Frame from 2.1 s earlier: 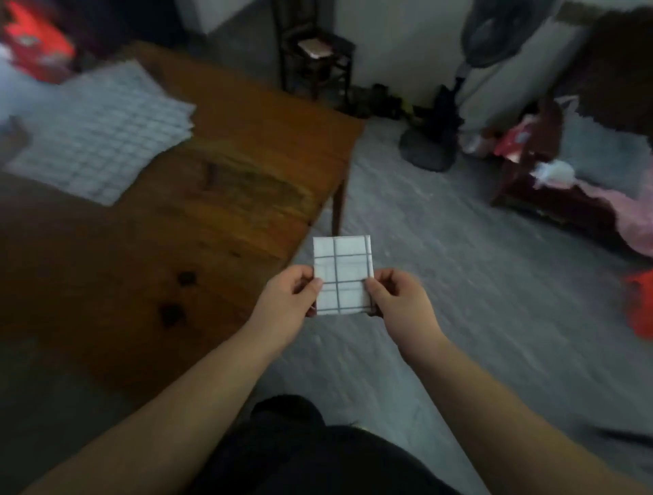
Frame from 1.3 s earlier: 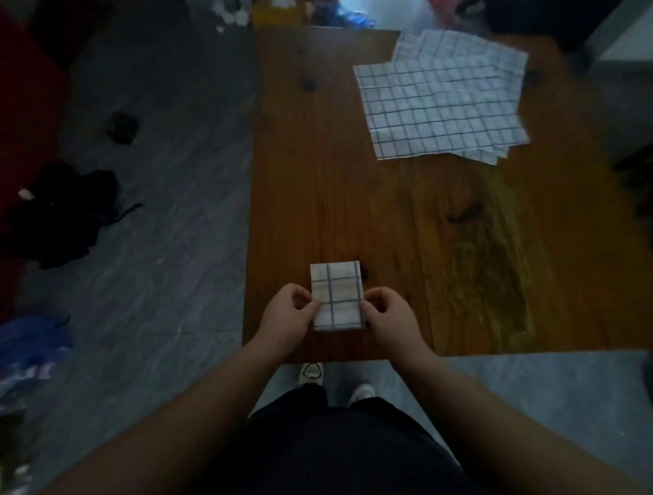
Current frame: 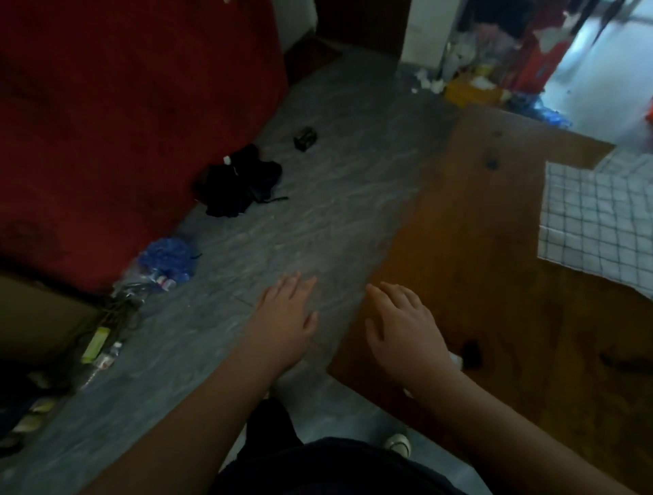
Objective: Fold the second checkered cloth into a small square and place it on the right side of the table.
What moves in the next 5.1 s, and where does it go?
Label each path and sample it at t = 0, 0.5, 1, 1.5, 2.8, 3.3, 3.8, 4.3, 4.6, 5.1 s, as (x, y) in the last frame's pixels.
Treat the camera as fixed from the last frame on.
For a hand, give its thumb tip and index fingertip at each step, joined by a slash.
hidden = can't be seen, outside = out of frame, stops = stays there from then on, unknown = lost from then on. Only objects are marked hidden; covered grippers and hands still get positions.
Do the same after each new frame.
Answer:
white checkered cloth: (604, 227) (604, 227) (604, 227) (604, 227) (604, 227) (604, 227) (604, 227) (604, 227) (604, 227) (619, 242)
left hand: (316, 306)/(310, 270) (159, 201)/(153, 176) (229, 119)/(229, 101) (315, 29)/(314, 22) outside outside outside outside outside outside
right hand: (367, 314)/(370, 279) (209, 205)/(223, 179) (275, 123)/(289, 111) (347, 31)/(359, 20) outside outside outside outside outside outside/(645, 188)

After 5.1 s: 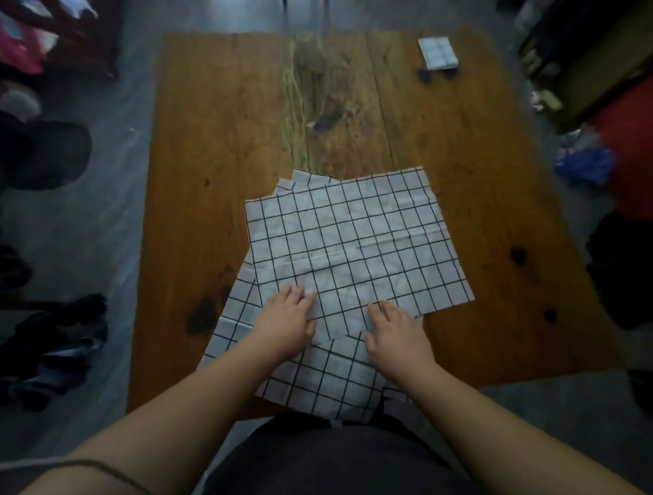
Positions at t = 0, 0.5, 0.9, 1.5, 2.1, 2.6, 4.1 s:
white checkered cloth: (352, 248) (321, 250) (325, 251) (326, 256) (339, 302) (352, 325) (335, 264)
left hand: (316, 317)/(312, 286) (321, 335)/(328, 308) (348, 335)/(356, 304) (274, 342)/(280, 324) (268, 397)/(283, 379) (275, 397)/(274, 386) (273, 314)/(277, 303)
right hand: (367, 329)/(372, 302) (373, 285)/(372, 258) (379, 287)/(377, 253) (386, 351)/(379, 334) (432, 380)/(420, 379) (448, 367)/(443, 364) (414, 297)/(411, 284)

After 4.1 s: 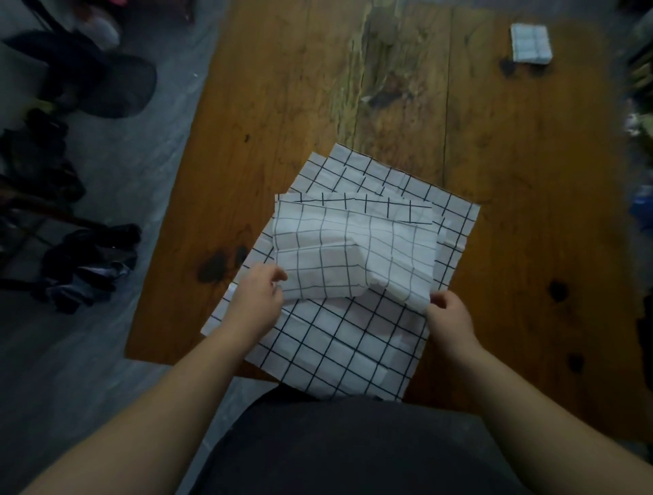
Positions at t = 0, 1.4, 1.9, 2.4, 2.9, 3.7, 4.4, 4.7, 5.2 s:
white checkered cloth: (354, 250) (357, 245) (355, 246) (357, 247) (358, 246) (357, 245) (356, 245) (350, 261) (352, 306)
left hand: (278, 284)/(286, 274) (341, 323)/(345, 286) (299, 319)/(299, 285) (332, 324)/(331, 285) (305, 317)/(307, 283) (337, 299)/(347, 285) (324, 286)/(348, 254) (324, 280)/(343, 268) (350, 278)/(372, 279)
right hand: (428, 305)/(429, 290) (367, 319)/(359, 288) (389, 333)/(390, 296) (368, 329)/(369, 293) (399, 329)/(405, 296) (394, 303)/(392, 297) (382, 307)/(380, 306) (390, 273)/(385, 272) (388, 265)/(378, 255)

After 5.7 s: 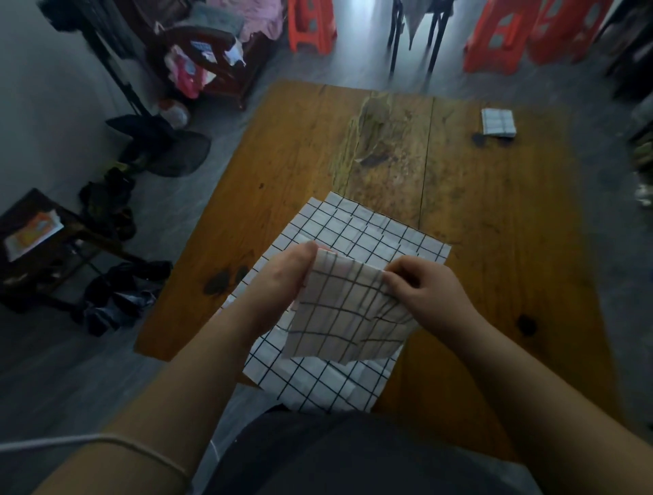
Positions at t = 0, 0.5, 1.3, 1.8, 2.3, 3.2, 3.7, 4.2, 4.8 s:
white checkered cloth: (345, 309) (362, 321) (382, 305) (380, 292) (380, 300) (364, 287) (303, 248) (352, 312) (315, 258)
left hand: (321, 245)/(337, 265) (363, 266)/(373, 282) (352, 286)/(360, 298) (323, 282)/(337, 281) (393, 250)/(396, 252) (347, 206)/(353, 218) (286, 186)/(293, 196) (373, 252)/(374, 260) (280, 189)/(288, 199)
right hand: (384, 276)/(380, 281) (395, 290)/(389, 293) (417, 261)/(408, 268) (420, 249)/(407, 252) (398, 260)/(390, 266) (408, 273)/(397, 278) (432, 277)/(420, 274) (370, 267)/(363, 280) (426, 295)/(416, 300)

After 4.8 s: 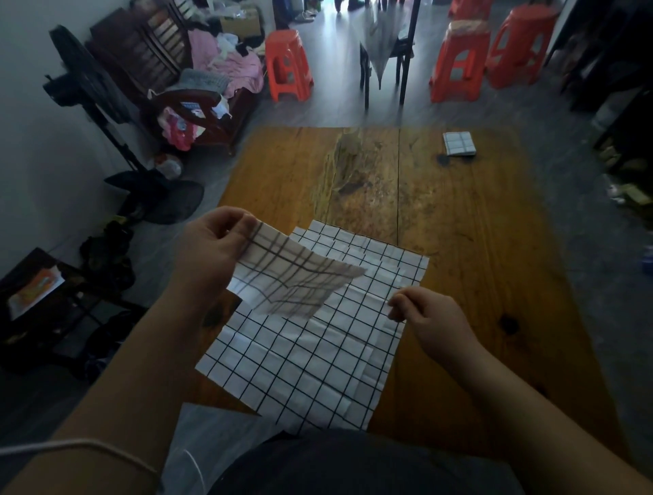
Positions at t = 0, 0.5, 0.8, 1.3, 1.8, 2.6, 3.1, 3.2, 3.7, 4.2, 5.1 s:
white checkered cloth: (289, 274) (277, 299) (234, 298) (205, 302) (172, 314) (156, 307) (182, 294) (184, 297) (186, 302) (179, 311) (213, 298)
left hand: (253, 217)/(260, 225) (254, 243)/(261, 250) (213, 239)/(218, 235) (203, 297)/(217, 279) (176, 288)/(176, 297) (168, 272)/(169, 267) (174, 263)/(177, 260) (181, 269)/(186, 267) (178, 270)/(182, 271) (186, 282)/(187, 288) (186, 291)/(192, 294)
right hand: (396, 299)/(387, 304) (310, 304)/(304, 292) (265, 298)/(253, 301) (213, 277)/(196, 279) (196, 272)/(199, 263) (177, 278)/(161, 278) (215, 280)/(205, 278) (214, 279)/(205, 278) (222, 285)/(211, 285) (196, 279)/(191, 284) (230, 258)/(222, 264)

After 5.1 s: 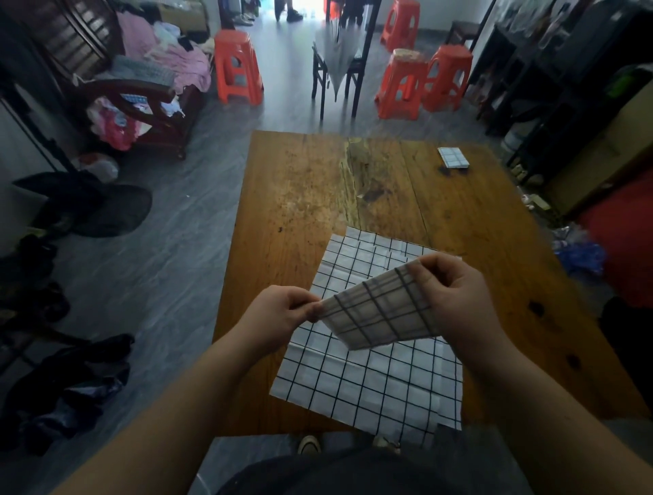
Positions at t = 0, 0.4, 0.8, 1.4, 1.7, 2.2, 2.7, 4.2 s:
white checkered cloth: (380, 308) (377, 318) (385, 322) (375, 321) (360, 308) (356, 309) (373, 316) (387, 337)
left hand: (322, 306)/(329, 309) (367, 303)/(377, 297) (352, 305)/(357, 318) (360, 304)/(365, 305) (342, 288)/(347, 291) (338, 285)/(348, 290) (335, 304)/(345, 300) (349, 322)/(359, 321)
right hand: (415, 265)/(406, 272) (397, 281)/(391, 288) (417, 269)/(409, 275) (402, 272)/(396, 278) (423, 266)/(393, 284) (378, 307)/(373, 297) (403, 309)/(392, 303) (385, 296)/(382, 299)

